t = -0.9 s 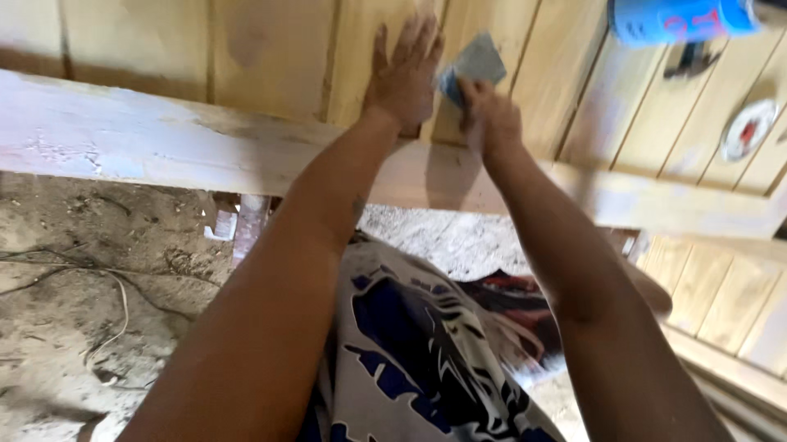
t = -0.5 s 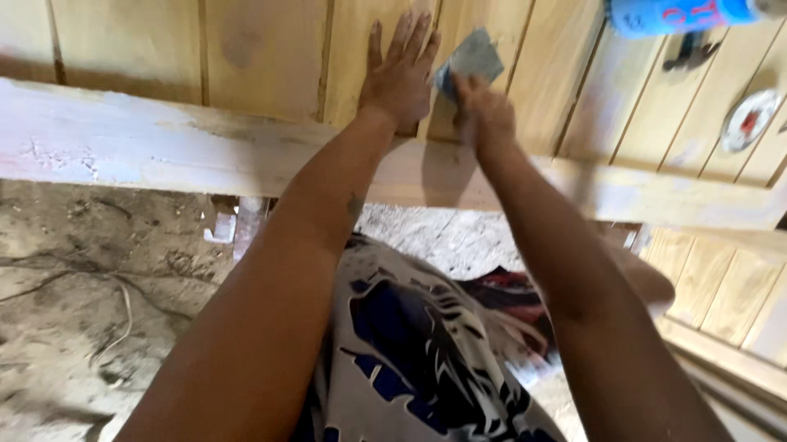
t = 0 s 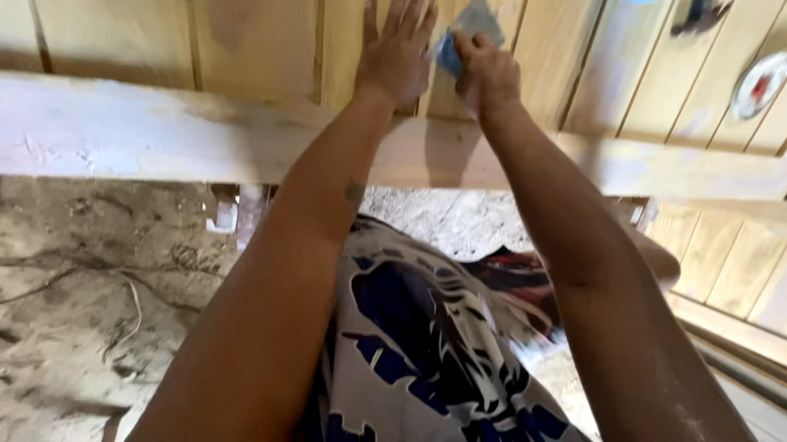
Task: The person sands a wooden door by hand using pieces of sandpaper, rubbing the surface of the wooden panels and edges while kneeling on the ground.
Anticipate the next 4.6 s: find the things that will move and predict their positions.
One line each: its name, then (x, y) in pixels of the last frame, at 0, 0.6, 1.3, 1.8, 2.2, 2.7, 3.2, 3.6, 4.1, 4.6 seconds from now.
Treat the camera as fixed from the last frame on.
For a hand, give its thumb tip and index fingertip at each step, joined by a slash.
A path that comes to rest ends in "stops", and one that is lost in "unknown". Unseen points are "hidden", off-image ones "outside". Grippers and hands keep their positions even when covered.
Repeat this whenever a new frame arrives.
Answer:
flat gray rectangular sheet (sandpaper or scraper): (470, 33) (469, 38) (464, 49) (462, 53) (453, 72) (451, 71) (453, 59) (456, 58) (451, 62) (458, 65)
left hand: (428, 58)/(432, 6) (429, 54)/(433, 6) (428, 62)/(430, 16) (424, 71)/(425, 37) (420, 66)/(423, 33) (421, 68)/(423, 36) (418, 57)/(420, 22) (412, 51)/(413, 35) (417, 80)/(415, 70) (411, 73)/(410, 56)
right hand: (468, 77)/(455, 43) (467, 78)/(458, 40) (472, 77)/(466, 38) (469, 99)/(462, 59) (472, 117)/(464, 86) (477, 119)/(466, 82) (453, 111)/(432, 81) (444, 107)/(421, 74) (473, 127)/(450, 99) (445, 125)/(430, 86)

